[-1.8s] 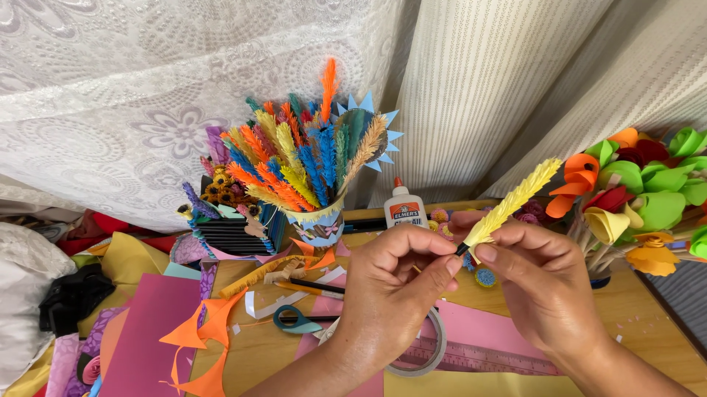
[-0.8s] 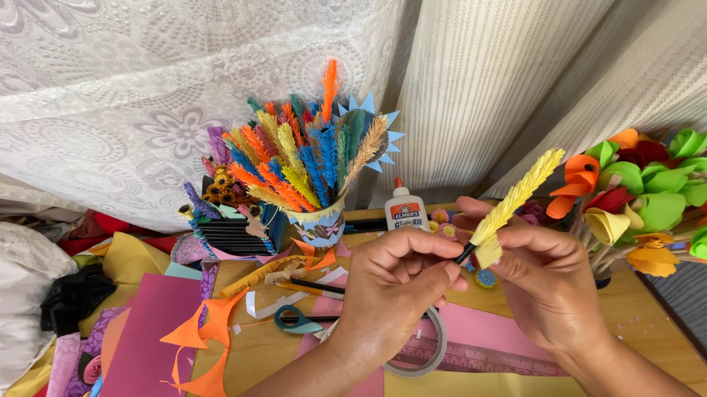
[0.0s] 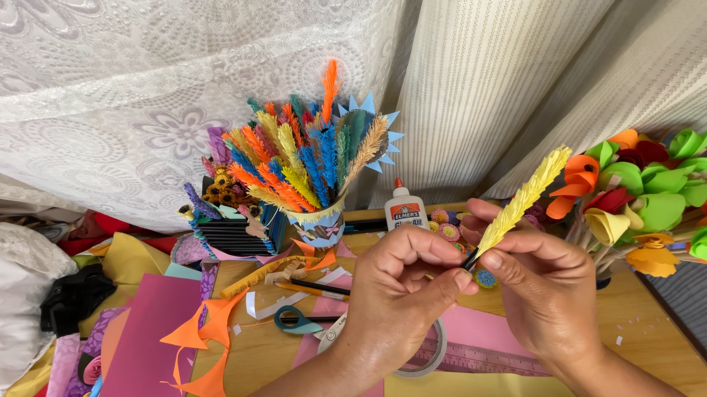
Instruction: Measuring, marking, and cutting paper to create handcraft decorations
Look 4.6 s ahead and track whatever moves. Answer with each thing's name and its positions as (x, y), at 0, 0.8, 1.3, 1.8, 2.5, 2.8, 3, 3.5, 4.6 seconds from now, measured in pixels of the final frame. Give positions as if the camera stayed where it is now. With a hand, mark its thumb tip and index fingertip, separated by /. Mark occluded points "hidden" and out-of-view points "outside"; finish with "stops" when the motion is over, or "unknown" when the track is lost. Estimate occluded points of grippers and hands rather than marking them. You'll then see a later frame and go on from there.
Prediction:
yellow fringed paper flower on black stem: (511, 214) (508, 212) (504, 213) (528, 207) (510, 200) (493, 201) (490, 199) (488, 192) (475, 237)
left hand: (470, 275)/(456, 258) (470, 273)/(454, 262) (468, 273)/(449, 264) (467, 280)/(470, 270) (472, 285)/(466, 274) (464, 272)/(466, 267) (463, 276)/(468, 277) (463, 277)/(465, 275) (429, 250)/(425, 243)
right hand: (488, 263)/(497, 243) (486, 263)/(492, 248) (479, 264)/(483, 247) (494, 254)/(486, 239) (487, 250)/(470, 238) (475, 244)/(459, 243) (471, 239)/(456, 242) (473, 237)/(452, 238) (504, 252)/(501, 220)

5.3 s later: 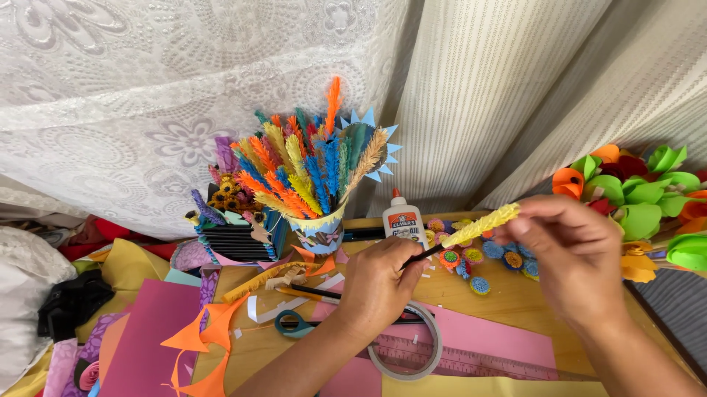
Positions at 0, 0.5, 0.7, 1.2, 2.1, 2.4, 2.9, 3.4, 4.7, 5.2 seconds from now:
yellow fringed paper flower on black stem: (467, 232) (483, 229) (479, 224) (499, 212) (488, 209) (478, 207) (593, 197) (507, 156) (414, 274) (430, 170)
left hand: (425, 262)/(421, 255) (431, 266)/(431, 256) (430, 264)/(426, 256) (442, 269)/(443, 258) (435, 262)/(413, 265) (437, 263)/(415, 265) (432, 265)/(413, 269) (413, 261)/(410, 261) (391, 327)/(400, 305) (383, 318)/(390, 301)
right hand: (515, 225)/(517, 213) (509, 223)/(514, 208) (558, 215)/(561, 176) (486, 236)/(482, 222) (494, 230)/(506, 229) (469, 254)/(477, 230) (538, 215)/(540, 203) (457, 203)/(443, 186) (444, 333)/(432, 299) (401, 228)/(408, 231)

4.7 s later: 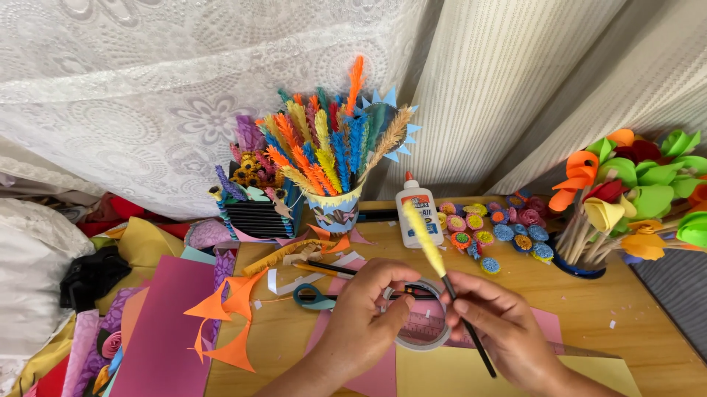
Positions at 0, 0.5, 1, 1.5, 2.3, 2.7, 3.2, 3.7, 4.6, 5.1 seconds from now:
yellow fringed paper flower on black stem: (431, 251) (452, 147) (432, 112) (432, 117) (352, 152) stops
roll of white tape: (418, 314) (416, 314) (412, 314) (412, 314) (412, 314) (412, 314) (412, 314) (412, 314) (445, 306) outside
yellow paper sheet: (481, 377) (481, 377) (481, 377) (481, 377) (481, 377) (481, 377) (481, 377) (481, 377) (443, 383) outside
left hand: (410, 300)/(418, 279) (401, 292)/(408, 276) (343, 247)/(361, 198) (343, 230)/(345, 178) (346, 236)/(349, 186) (349, 237)/(350, 194) (348, 237)/(349, 230) (384, 276)/(383, 276) (431, 269)/(426, 266) (397, 385)/(390, 373)
right hand: (457, 308)/(445, 277) (424, 205)/(430, 208) (405, 170)/(417, 168) (390, 160)/(394, 146) (349, 183)/(359, 182) (348, 186)/(352, 193) (385, 199)/(381, 197) (482, 287)/(472, 279) outside (490, 375)/(463, 356)

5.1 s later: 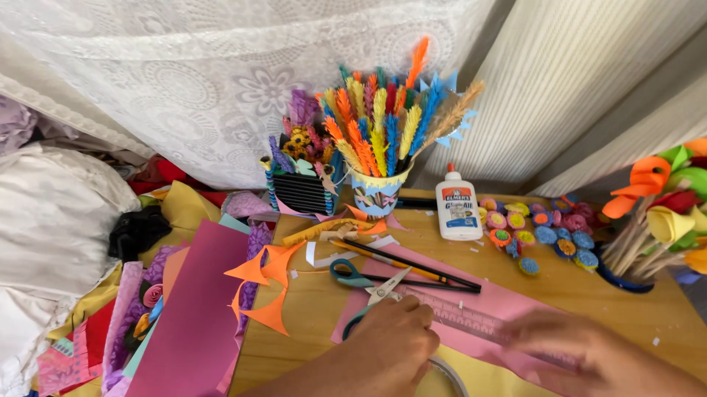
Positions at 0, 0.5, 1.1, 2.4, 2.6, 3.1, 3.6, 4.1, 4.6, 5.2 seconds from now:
roll of white tape: (433, 386) (418, 390) (418, 390) (418, 390) (418, 390) (418, 390) (431, 359) (336, 289) (321, 253) (324, 260)
teal-handled scissors: (373, 292) (373, 292) (387, 295) (319, 329) stops
yellow paper sheet: (486, 380) (486, 380) (486, 380) (486, 380) (487, 374) (478, 368) (530, 372) (534, 333) (535, 377) (528, 354)
clear plastic ruler: (497, 329) (514, 339) (516, 336) (546, 318) (546, 318) (546, 318) (546, 318) (527, 317) (514, 316) (529, 278)
yellow pencil: (389, 260) (389, 260) (414, 259) (443, 270) (429, 239) stops
left hand: (426, 366)/(419, 354) (382, 289)/(380, 279) (374, 306)/(368, 292) (409, 269)/(406, 261) (425, 294)/(420, 261) (436, 292)/(431, 275) (420, 317)/(432, 323) (319, 250)/(339, 254) (299, 228)/(305, 225) (303, 233)/(310, 231)
right hand: (525, 368)/(496, 347) (521, 331)/(514, 301) (525, 342)/(516, 301) outside/(474, 357) (488, 391)/(479, 353) outside/(480, 370) (502, 339)/(506, 343) (552, 292)/(542, 292) (514, 352)/(512, 358) (528, 303)/(524, 305)

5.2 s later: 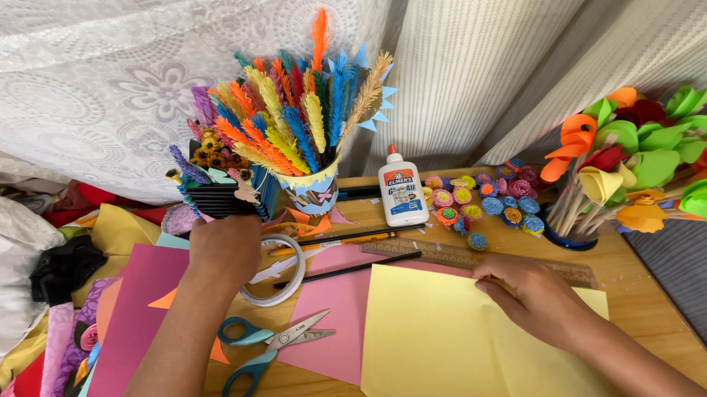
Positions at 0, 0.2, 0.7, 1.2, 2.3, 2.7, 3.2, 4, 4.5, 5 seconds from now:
clear plastic ruler: (475, 259) (477, 259) (480, 261) (480, 261) (480, 261) (480, 261) (480, 262) (488, 277) (505, 320) (487, 314)
black straw stick: (348, 269) (348, 269) (348, 269) (348, 269) (348, 269) (348, 269) (348, 269) (348, 269) (348, 269) (394, 327)
left hand: (241, 245)/(250, 241) (240, 244)/(251, 243) (330, 261)/(340, 263) (439, 362)/(427, 278) (434, 369)/(424, 286) (377, 265)/(390, 253) (457, 304)/(439, 290) (450, 269)/(454, 274) (471, 317)/(484, 305) (358, 312)/(368, 324)
right hand: (480, 282)/(477, 284) (475, 281)/(467, 258) (433, 370)/(400, 326) (435, 377)/(409, 311) outside/(431, 329) (463, 379)/(425, 330) outside/(421, 331) outside/(421, 335) (432, 395)/(412, 375) outside/(414, 385)

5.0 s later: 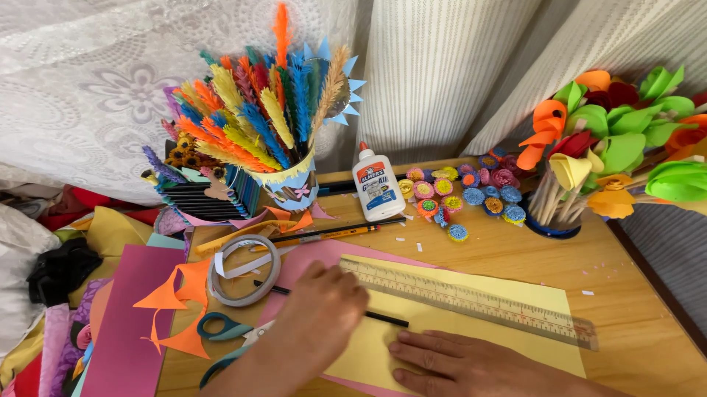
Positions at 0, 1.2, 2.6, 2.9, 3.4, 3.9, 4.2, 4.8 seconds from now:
clear plastic ruler: (464, 300) (447, 290) (453, 281) stops
black straw stick: (370, 314) (296, 297) stops
left hand: (340, 301)/(350, 313) (380, 326)/(392, 286) (402, 361)/(373, 287) (402, 362)/(376, 290) (400, 365)/(380, 292) (400, 365)/(380, 292) (400, 364)/(379, 292) (398, 358)/(374, 289)
right hand: (430, 394)/(392, 371) (421, 373)/(395, 349) (432, 360)/(424, 312) (433, 360)/(426, 307) (434, 361)/(427, 309) (435, 361)/(428, 308) (436, 361)/(428, 308) (431, 367)/(423, 308)

